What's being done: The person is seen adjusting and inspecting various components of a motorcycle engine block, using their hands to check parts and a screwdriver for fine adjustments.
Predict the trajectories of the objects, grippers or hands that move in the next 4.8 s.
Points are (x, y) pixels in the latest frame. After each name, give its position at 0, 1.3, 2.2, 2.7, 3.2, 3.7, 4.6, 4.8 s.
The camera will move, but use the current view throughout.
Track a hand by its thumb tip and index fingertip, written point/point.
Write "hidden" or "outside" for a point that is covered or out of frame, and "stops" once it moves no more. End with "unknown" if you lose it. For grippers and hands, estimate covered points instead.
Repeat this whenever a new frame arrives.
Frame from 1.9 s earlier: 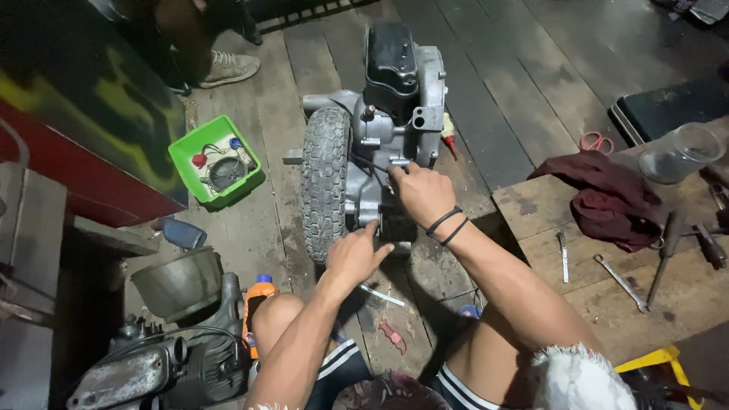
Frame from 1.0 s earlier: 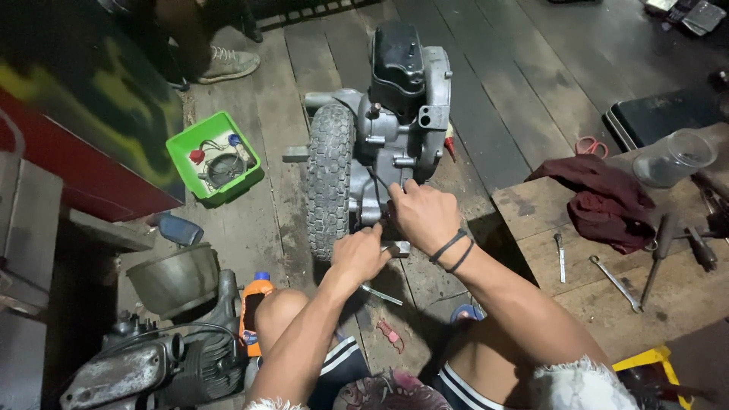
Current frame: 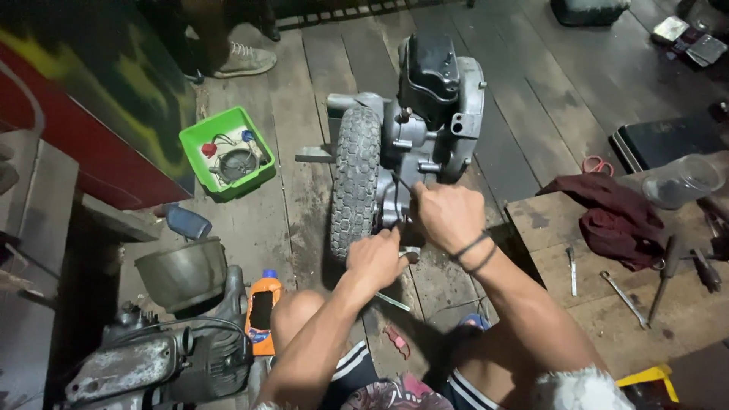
long screwdriver with amber handle: (413, 195) (405, 206) (394, 203) stops
left hand: (407, 260)/(396, 234) (410, 227)/(413, 201) (412, 234)/(401, 199) (411, 232)/(401, 202) (411, 234)/(403, 207) (413, 230)/(404, 207) (411, 228)/(405, 205) (407, 225)/(407, 208)
right hand: (426, 197)/(419, 193) (407, 222)/(418, 218) (390, 223)/(396, 217) (385, 221)/(394, 213) (389, 226)/(394, 210) (388, 225)/(390, 207) (399, 220)/(407, 213) (398, 218)/(404, 210)

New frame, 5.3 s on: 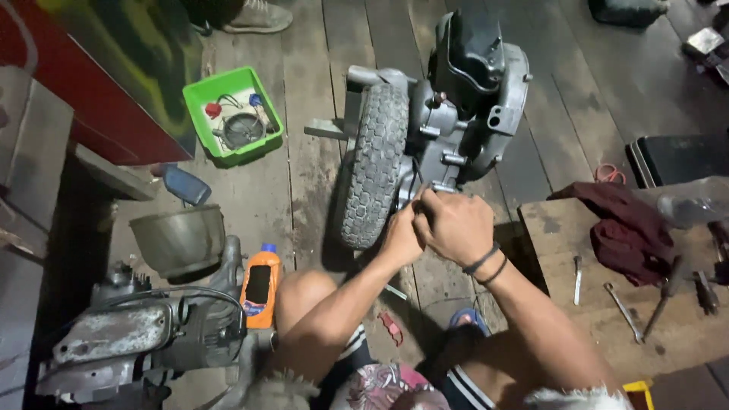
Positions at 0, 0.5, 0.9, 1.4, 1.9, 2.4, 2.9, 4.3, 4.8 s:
long screwdriver with amber handle: (423, 194) (420, 196) (419, 198) (423, 181) (445, 156) (431, 185) (443, 171) (434, 164) (435, 167)
left hand: (429, 221)/(429, 201) (430, 227)/(425, 190) (428, 227)/(426, 188) (443, 218)/(439, 195) (450, 238)/(438, 235) (458, 247)/(438, 260) (452, 260)/(433, 259) (444, 265)/(432, 261) (447, 270)/(435, 262)
right hand: (420, 216)/(431, 209) (421, 220)/(426, 211) (421, 220)/(428, 212) (427, 193)/(435, 187) (440, 160)/(444, 152) (432, 193)/(437, 191) (441, 182)/(450, 174) (435, 178)/(446, 175) (432, 175)/(446, 176)

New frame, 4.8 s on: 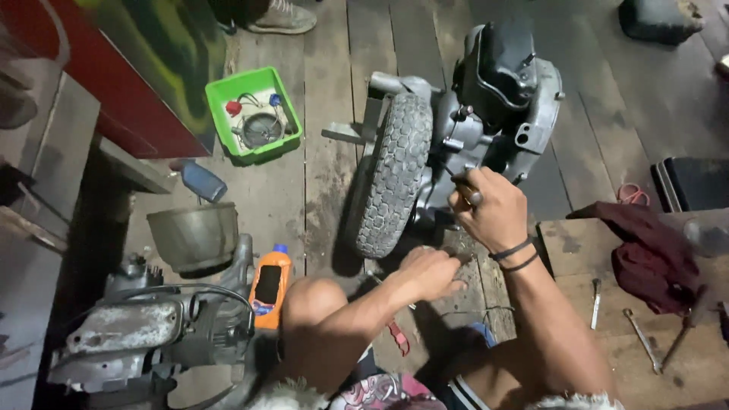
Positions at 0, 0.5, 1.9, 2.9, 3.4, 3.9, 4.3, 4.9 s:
left hand: (462, 287)/(450, 277) (454, 288)/(444, 276) stops
right hand: (454, 191)/(469, 193) (463, 188)/(472, 190) (468, 180)/(469, 175) (465, 183)/(473, 183) (456, 195)/(467, 193) (471, 190)/(480, 191) (456, 197)/(470, 195) (459, 190)/(466, 186)

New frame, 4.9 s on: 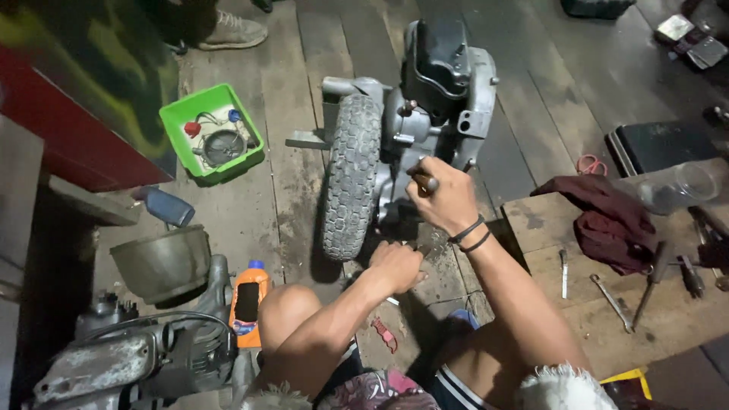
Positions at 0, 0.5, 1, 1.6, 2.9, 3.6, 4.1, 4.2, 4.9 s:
long screwdriver with amber handle: (412, 174) (516, 185) (521, 206) (514, 203) (534, 199) (540, 192) (536, 187) (541, 187) (566, 174)
left hand: (421, 277)/(413, 269) (433, 237)/(429, 227) (441, 223)/(431, 203) (428, 216)/(426, 215) (416, 261)/(416, 253) (419, 266)/(414, 258) (414, 275)/(407, 269) (411, 273)/(406, 270) (416, 264)/(414, 265)
right hand: (413, 182)/(419, 178) (534, 183)/(526, 177) (551, 204)/(539, 195) (542, 200)/(535, 194) (538, 196)/(546, 199) (532, 200)/(539, 190) (565, 204)/(548, 192) (568, 200)/(551, 187) (563, 191)/(569, 182)

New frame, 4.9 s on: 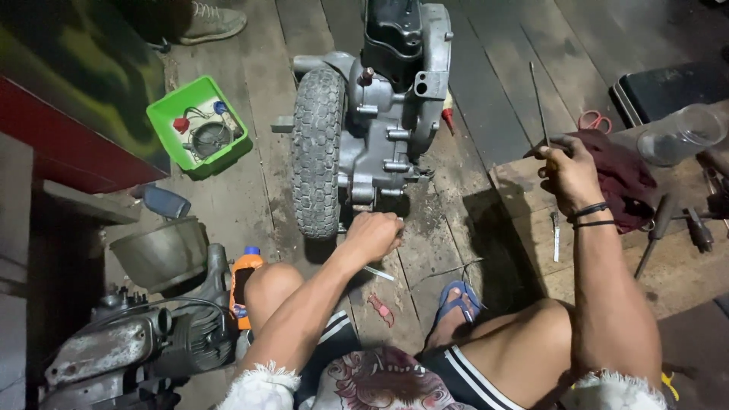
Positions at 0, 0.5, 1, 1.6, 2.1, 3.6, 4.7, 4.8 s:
long screwdriver with amber handle: (544, 131) (550, 129) (498, 172) (467, 185) (468, 181) stops
left hand: (396, 238)/(393, 239) (406, 240)/(399, 227) (408, 230)/(400, 228) (408, 236)/(400, 234) (406, 240)/(402, 232) (409, 241)/(404, 231) stops
right hand: (542, 149)/(549, 139) (546, 141)/(548, 139) (514, 187)/(507, 183) (479, 188)/(475, 184) (475, 185)/(475, 184) stops

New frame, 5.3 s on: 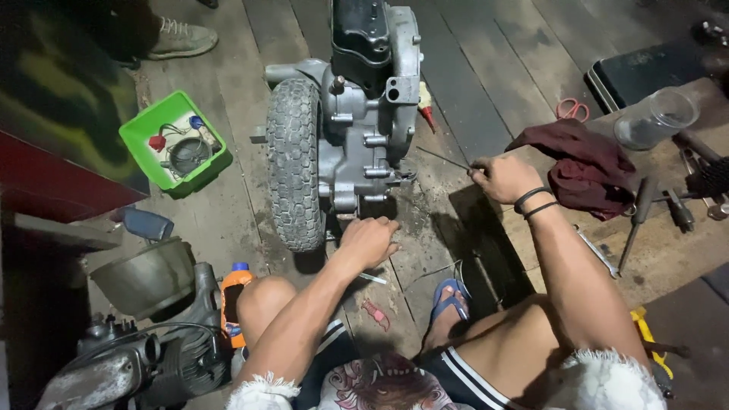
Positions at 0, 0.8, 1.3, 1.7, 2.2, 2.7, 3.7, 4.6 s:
long screwdriver with amber handle: (467, 169) (458, 178) (450, 169) (449, 168) (448, 164) (434, 156) (432, 163) (429, 165)
left hand: (396, 249)/(394, 233) (397, 248)/(393, 234) (394, 248)/(391, 232) (391, 250)/(387, 234) (390, 251)/(387, 235) (379, 250)/(378, 234) (385, 244)/(382, 231) (390, 245)/(388, 228)
right hand: (473, 171)/(473, 167) (464, 181)/(462, 177) (454, 174)/(454, 172) (459, 177)/(467, 176) (448, 169)/(451, 163) (439, 161)/(442, 170) (439, 171)/(442, 177) (434, 172)/(436, 179)

